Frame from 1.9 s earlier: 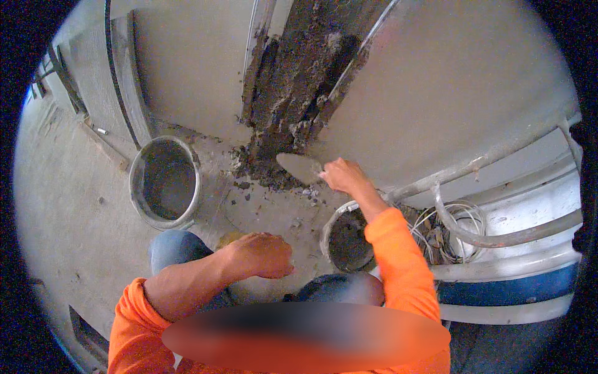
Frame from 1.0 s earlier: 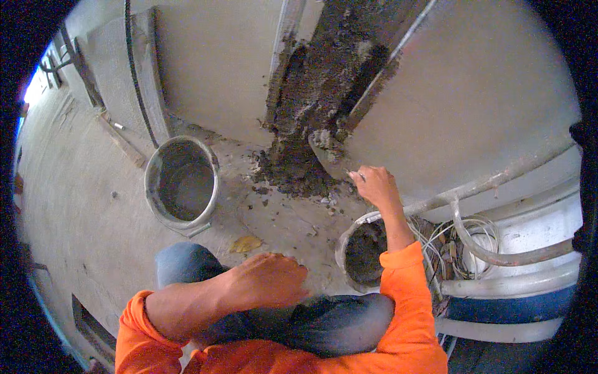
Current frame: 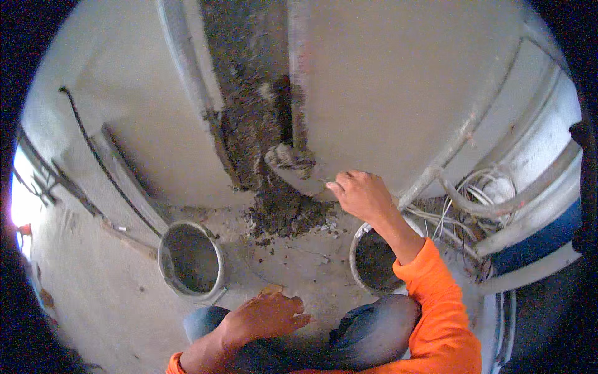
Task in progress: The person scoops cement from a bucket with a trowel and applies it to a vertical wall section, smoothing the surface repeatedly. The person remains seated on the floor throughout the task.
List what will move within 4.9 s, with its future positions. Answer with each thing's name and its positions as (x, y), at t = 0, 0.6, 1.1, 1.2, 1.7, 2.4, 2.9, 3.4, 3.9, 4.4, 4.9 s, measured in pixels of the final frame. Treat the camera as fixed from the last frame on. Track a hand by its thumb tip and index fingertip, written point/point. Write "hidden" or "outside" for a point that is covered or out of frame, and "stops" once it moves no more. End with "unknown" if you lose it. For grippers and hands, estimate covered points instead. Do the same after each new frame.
metal trowel with wooden handle: (305, 179) (292, 257) (327, 244) (331, 236) (390, 247) (386, 271) (386, 257) (358, 192) (340, 180) (398, 253) (378, 273)
left hand: (311, 321)/(294, 316) (306, 306)/(290, 298) (305, 305)/(286, 305) (307, 304)/(287, 304) (299, 307)/(282, 306) (307, 299)/(289, 297) (303, 296)/(285, 296) (235, 278)/(228, 281) (221, 286)/(219, 285) (226, 279)/(223, 279) (238, 280)/(232, 282)
right hand: (331, 185)/(344, 186) (329, 259)/(341, 244) (359, 246)/(371, 236) (361, 239)/(374, 232) (408, 259)/(417, 258) (396, 282)/(400, 277) (399, 276)/(402, 279) (366, 227)/(351, 220) (336, 211)/(337, 198) (398, 277)/(403, 276) (393, 285)/(391, 295)

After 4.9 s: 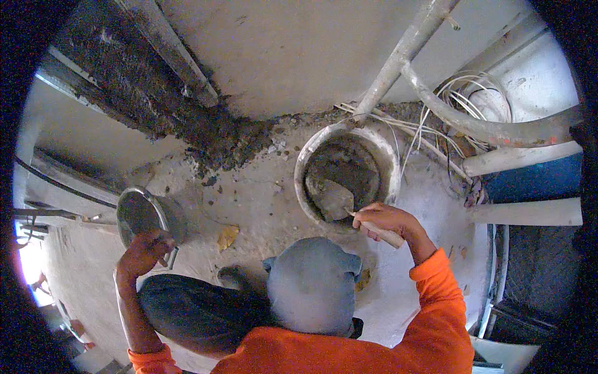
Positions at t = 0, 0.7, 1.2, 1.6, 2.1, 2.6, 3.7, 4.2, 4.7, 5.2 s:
metal trowel with wooden handle: (337, 202) (360, 99) (289, 72) (355, 163) (344, 190) (326, 181) (346, 137) (344, 187) (342, 200) (327, 180)
left hand: (171, 243)/(170, 244) (167, 251)/(168, 251) (160, 260)/(163, 258) (161, 255)/(164, 250) (162, 251)/(165, 248) (167, 247)/(169, 246) (157, 250)/(163, 248) (160, 247)/(165, 243) stops
right hand: (357, 218)/(358, 228) (348, 144)/(333, 128) (261, 128)/(267, 115) (370, 197)/(377, 196) (351, 212)/(358, 212) (347, 205)/(341, 214) (353, 178)/(355, 171) (360, 206)/(363, 204) (353, 214)/(363, 223) (343, 208)/(337, 214)

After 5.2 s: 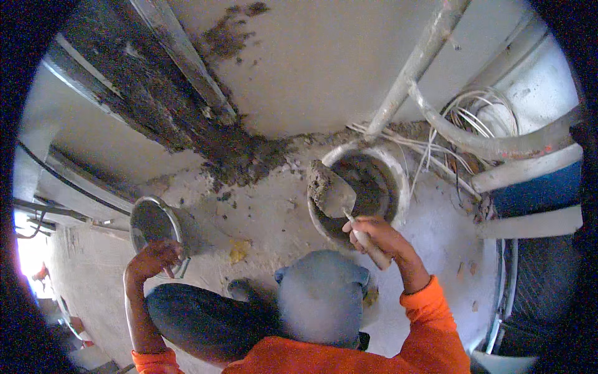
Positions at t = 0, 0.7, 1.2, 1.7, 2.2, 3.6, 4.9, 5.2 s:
metal trowel with wooden handle: (338, 198) (367, 94) (351, 133) (357, 183) (370, 183) (302, 76) (359, 222) (352, 226)
left hand: (176, 252)/(180, 253) (171, 261)/(174, 262) (173, 261)/(176, 257) (183, 244)/(180, 247) (175, 250)/(177, 250) (175, 256)/(175, 256) (207, 262)/(201, 252) (210, 259)/(203, 249)
right hand: (354, 225)/(347, 231) (302, 104)/(318, 94) (353, 182)/(353, 179) (371, 215)/(382, 214) (375, 212)/(382, 211) (278, 132)/(281, 117) (372, 233)/(383, 243) (376, 236)/(375, 248)

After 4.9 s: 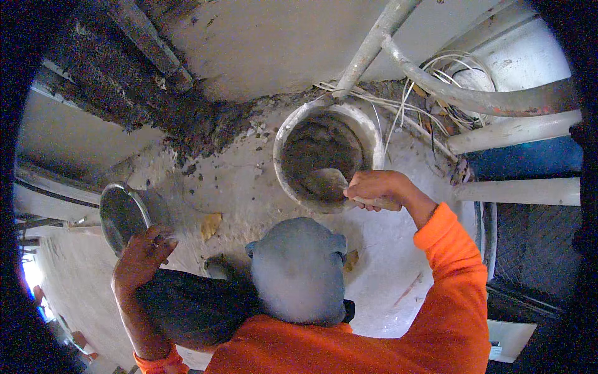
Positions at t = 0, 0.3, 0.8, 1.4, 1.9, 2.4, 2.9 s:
metal trowel with wooden handle: (331, 184) (324, 188) (315, 67) (261, 31) (282, 99) (323, 171) (327, 176)
left hand: (173, 244)/(167, 233) (176, 240)/(169, 229) (136, 235)/(133, 227) (142, 255)/(142, 251) (160, 254)/(154, 239) (156, 263)/(155, 251) (158, 257)/(156, 247)
right hand: (346, 195)/(358, 205) (351, 198)/(351, 211) (322, 126)/(301, 115) (236, 91)/(239, 82) (302, 144)/(306, 136) (335, 190)/(344, 183) (335, 191)/(347, 199)

